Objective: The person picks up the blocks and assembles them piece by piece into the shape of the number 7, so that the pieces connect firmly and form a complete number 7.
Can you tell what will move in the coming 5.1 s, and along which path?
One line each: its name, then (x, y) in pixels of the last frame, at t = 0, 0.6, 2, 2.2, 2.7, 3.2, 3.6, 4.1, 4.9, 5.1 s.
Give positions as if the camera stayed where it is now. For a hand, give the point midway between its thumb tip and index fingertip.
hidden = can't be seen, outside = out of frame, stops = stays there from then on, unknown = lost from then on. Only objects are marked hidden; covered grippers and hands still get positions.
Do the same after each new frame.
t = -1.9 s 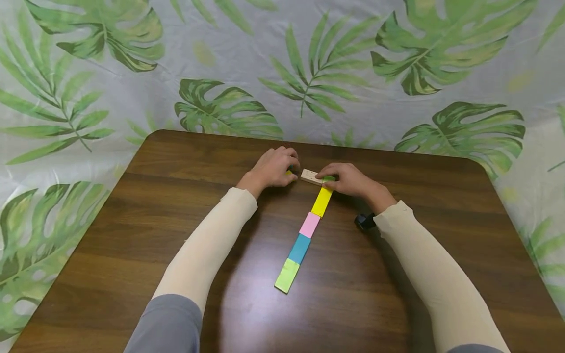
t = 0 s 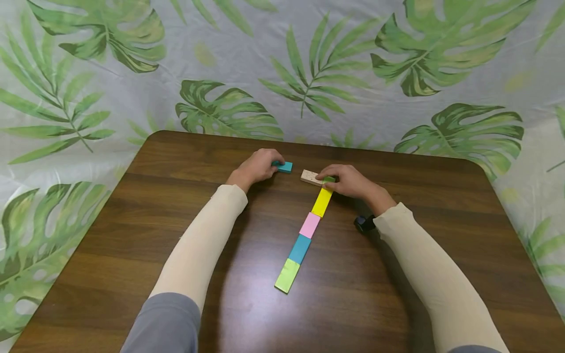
teal rectangular block: (282, 167) (277, 171) (291, 173) stops
left hand: (285, 166) (280, 171) (294, 171) (295, 172) (296, 172) (296, 172) (297, 172) (289, 162) (258, 166) (257, 167)

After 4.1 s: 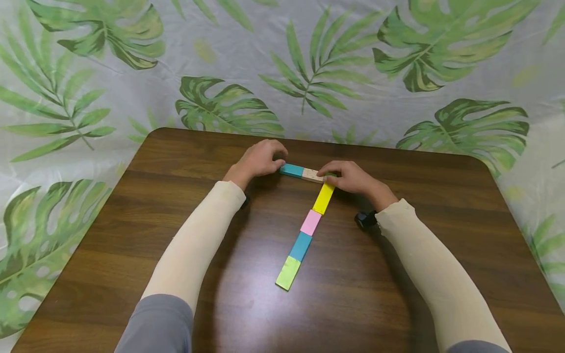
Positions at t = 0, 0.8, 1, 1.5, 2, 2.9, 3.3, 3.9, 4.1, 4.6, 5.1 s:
small yellow square block: (250, 164) (251, 165) (251, 165) (248, 165) (247, 165) (265, 167) (273, 167) stops
left hand: (290, 160) (259, 163) (258, 164) (254, 164) (253, 164) (272, 167) (278, 166) (281, 167) stops

